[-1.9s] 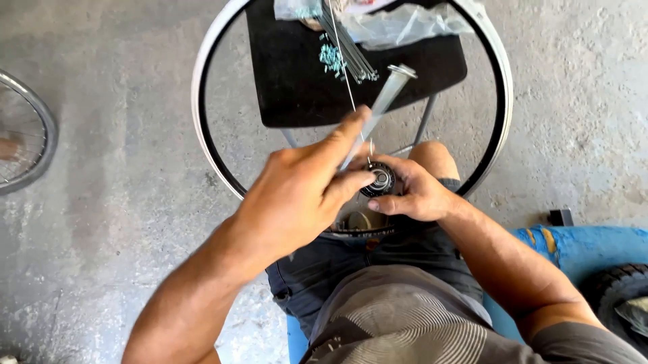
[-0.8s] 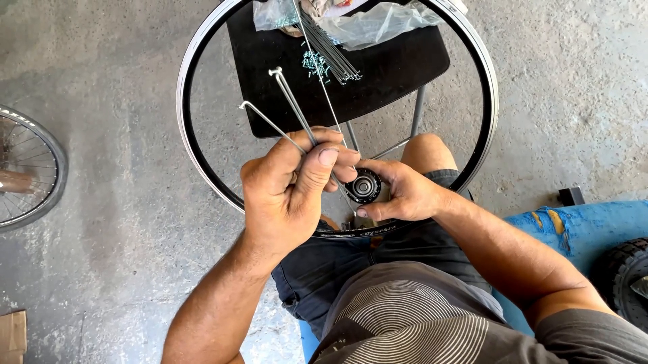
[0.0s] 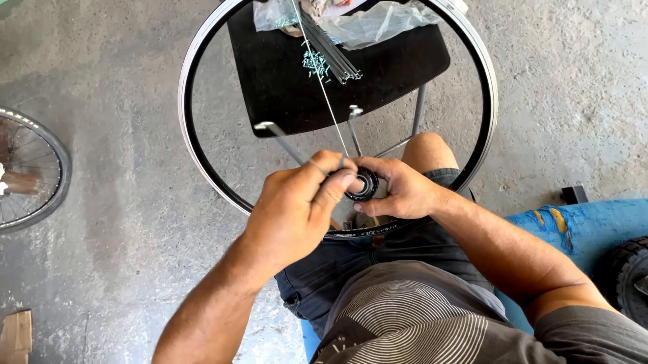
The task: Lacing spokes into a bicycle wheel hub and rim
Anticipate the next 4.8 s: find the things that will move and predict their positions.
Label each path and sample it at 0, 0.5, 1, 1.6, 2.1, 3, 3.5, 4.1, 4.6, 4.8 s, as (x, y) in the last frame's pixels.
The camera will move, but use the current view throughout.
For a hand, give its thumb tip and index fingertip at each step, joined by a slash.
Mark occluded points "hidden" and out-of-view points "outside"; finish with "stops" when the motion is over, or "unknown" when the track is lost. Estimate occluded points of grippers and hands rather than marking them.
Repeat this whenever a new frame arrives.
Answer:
small bunch of silver spokes: (309, 167) (307, 199) (299, 172) (303, 169) (333, 132) (266, 119) (271, 148) (280, 149) (299, 160) (318, 169)
left hand: (350, 180)/(352, 170) (319, 215)/(312, 141) (298, 193)/(301, 168) (303, 182)/(307, 165) (349, 150)/(360, 131) (273, 129)/(301, 153) (267, 137)/(297, 148) (281, 139)/(303, 150) (304, 151)/(319, 152) (336, 173)/(338, 157)
right hand: (356, 209)/(343, 176) (357, 197)/(344, 164) (354, 203)/(336, 172) (353, 203)/(336, 174) (357, 207)/(340, 173) (354, 205)/(334, 166) (354, 207)/(332, 169) (355, 209)/(334, 165) (357, 210)/(337, 162) (356, 209)/(335, 167)

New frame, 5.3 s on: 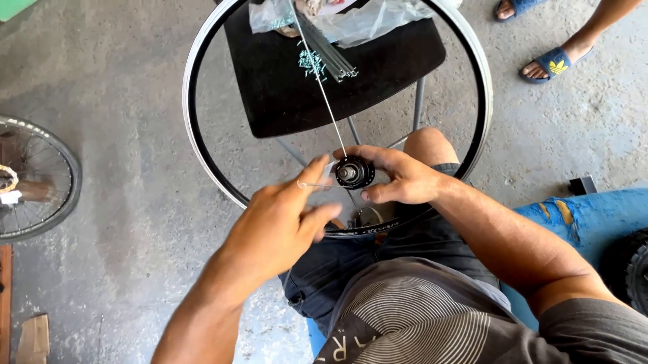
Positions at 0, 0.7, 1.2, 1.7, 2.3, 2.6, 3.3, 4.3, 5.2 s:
black wheel hub: (353, 173) (354, 173) (347, 168) (348, 177) (348, 180) (353, 184) (365, 167) (369, 165) (376, 170)
small bunch of silver spokes: (316, 186) (298, 229) (270, 221) (231, 209) (256, 192) (308, 168) hidden hidden hidden
left hand: (335, 211)/(329, 153) (321, 246)/(320, 155) (313, 224)/(318, 222) (276, 205)/(260, 196) (272, 190)/(262, 181) (330, 180)/(324, 150) (360, 168)/(356, 146) (336, 51)/(341, 45) (300, 90)/(303, 79)
right hand: (363, 198)/(338, 154) (362, 201)/(337, 155) (360, 203)/(334, 154) (356, 205)/(331, 160) (355, 212)/(334, 163) (364, 214)/(337, 163) (366, 195)/(341, 147) (374, 190)/(347, 150) (372, 197)/(356, 159)

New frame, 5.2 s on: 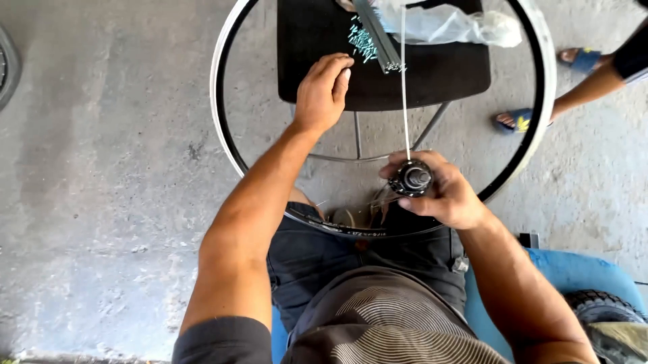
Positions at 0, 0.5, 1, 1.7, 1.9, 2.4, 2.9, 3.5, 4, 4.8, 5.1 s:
black wheel hub: (413, 178) (407, 181) (422, 168) (405, 169) (398, 167) (395, 172) (398, 176) (375, 209) (372, 206) (381, 208) (378, 209)
bundle of silver spokes: hidden hidden (391, 39) (271, 55) (254, 105) (314, 169) (377, 200) (409, 179) (416, 166) stops
single silver spoke: hidden hidden hidden hidden hidden hidden hidden hidden (334, 190) (301, 274) (317, 275)
left hand: (346, 71)/(351, 62) (385, 50)/(391, 50) (380, 23)/(392, 18) (222, 45)/(218, 33) (178, 91)/(173, 74) (262, 137)/(256, 117) (351, 165)/(352, 153) (402, 144)/(394, 128) (305, 109)/(266, 71) (368, 246)/(371, 230) (374, 245)/(380, 234)
right hand: (400, 204)/(395, 161) (397, 206)/(383, 167) (412, 191)/(398, 152) (388, 196)/(383, 154) (383, 194)/(380, 154) (381, 197)/(380, 154) (419, 214)/(413, 184) (410, 200)/(392, 226) (418, 186)/(406, 221) (423, 171)/(401, 214) (419, 172)/(398, 211)

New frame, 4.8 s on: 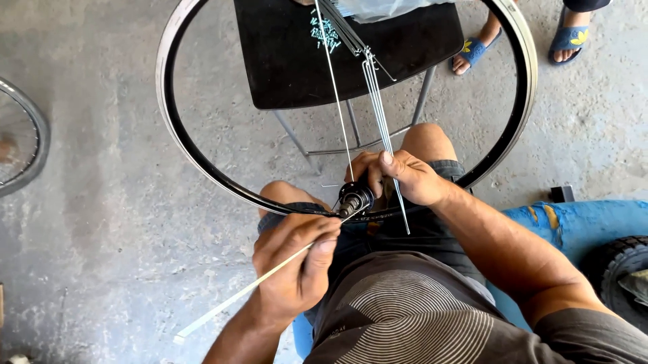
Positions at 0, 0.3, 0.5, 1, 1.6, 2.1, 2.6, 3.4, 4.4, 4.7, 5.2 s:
black wheel hub: (355, 197) (353, 198) (353, 198) (347, 205) (343, 205) (349, 194) (347, 187) (356, 182) (343, 206) (345, 203) (344, 184)
bundle of silver spokes: (387, 144) (384, 145) (383, 144) (374, 149) (377, 150) (382, 149) (388, 142) (388, 130) (380, 149) (387, 149) (389, 134)
single silver spoke: (268, 275) (286, 274) (283, 267) (359, 212) hidden hidden hidden hidden hidden hidden hidden
single silver spoke: hidden hidden hidden hidden hidden hidden (347, 120) (270, 212) (382, 199) hidden hidden
left hand: (328, 238)/(334, 222) (337, 236)/(343, 224) (335, 230)/(342, 219) (346, 239)/(315, 178) (371, 142)/(366, 110) (379, 138)/(374, 114) (347, 112)/(341, 102) (265, 219)/(245, 218) (350, 165)/(352, 145) (377, 145)/(371, 105) (353, 121)/(351, 102)
right hand: (385, 154)/(379, 199) (382, 155)/(376, 196) (384, 155)/(376, 197) (372, 160)/(370, 202) (370, 175)/(358, 205) (374, 172)/(366, 198) (381, 150)/(357, 189) (381, 138)/(372, 179) (375, 161)/(361, 192) (378, 180)/(360, 197) (389, 151)/(358, 184)

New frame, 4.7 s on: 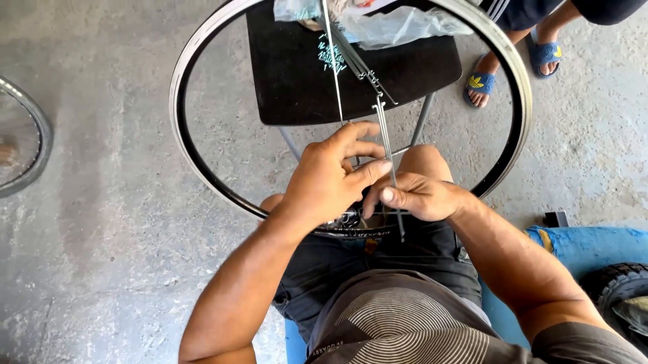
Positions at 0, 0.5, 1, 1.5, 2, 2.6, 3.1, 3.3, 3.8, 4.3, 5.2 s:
black wheel hub: (349, 218) (349, 200) (355, 197) (361, 198) (361, 198) (374, 197) (382, 203) (378, 205) (376, 208) (370, 186) (352, 197)
bundle of silver spokes: (391, 168) (392, 154) (392, 144) (392, 140) (390, 144) (390, 161) (387, 163) (385, 153) (385, 154) (398, 138) (362, 46)
single silver spoke: hidden (371, 154) (242, 220) (264, 219) (315, 237) (339, 219) (375, 240) (376, 224) hidden hidden hidden
left hand: (383, 163)/(378, 126) (360, 140)/(359, 122) (242, 221)/(234, 217) (265, 216)/(261, 216) (316, 237)/(309, 244) (348, 218)/(340, 221) (384, 231)/(386, 216) (384, 260)/(395, 239) (357, 209)/(354, 172) (363, 204)/(358, 156) (342, 208)/(354, 179)
right hand: (382, 197)/(364, 213) (393, 169)/(363, 200) (387, 155)/(357, 182) (384, 154)/(359, 182) (385, 154)/(361, 185) (375, 177)/(365, 187) (368, 181)/(359, 196) (363, 179)/(350, 199) (365, 176)/(351, 203) (381, 162)/(353, 167) (349, 43)/(362, 4)

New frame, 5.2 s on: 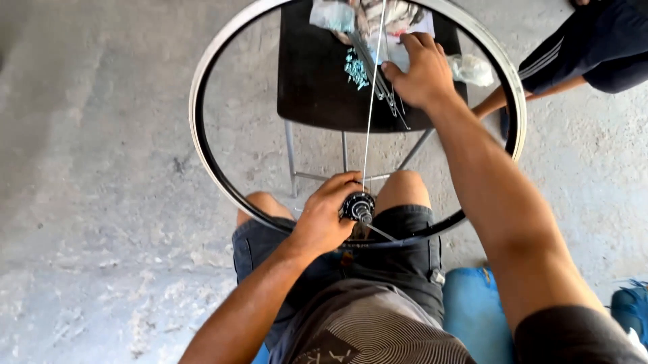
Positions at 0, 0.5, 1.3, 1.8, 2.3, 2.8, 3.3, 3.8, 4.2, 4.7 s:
black wheel hub: (358, 207) (358, 208) (359, 193) (365, 189) (373, 187) (355, 192) (344, 191) stops
single silver spoke: hidden hidden hidden hidden (353, 211) (302, 119) (305, 110) (312, 115) (311, 110) (309, 107)
left hand: (346, 216)/(365, 190) (357, 213)/(367, 192) (340, 198)/(352, 176) (354, 202)/(356, 190) (355, 198)/(359, 192) (334, 151)/(332, 145) (329, 145)/(321, 143) (329, 143)/(324, 139) stops
right hand: (385, 65)/(403, 34) (376, 201)/(362, 183) (374, 201)/(360, 179) (370, 212)/(363, 186) (377, 216)/(373, 185) (355, 215)/(355, 184) (407, 24)/(441, 11) (411, 35)/(440, 13) (411, 37)/(439, 13) (416, 40)/(439, 15)

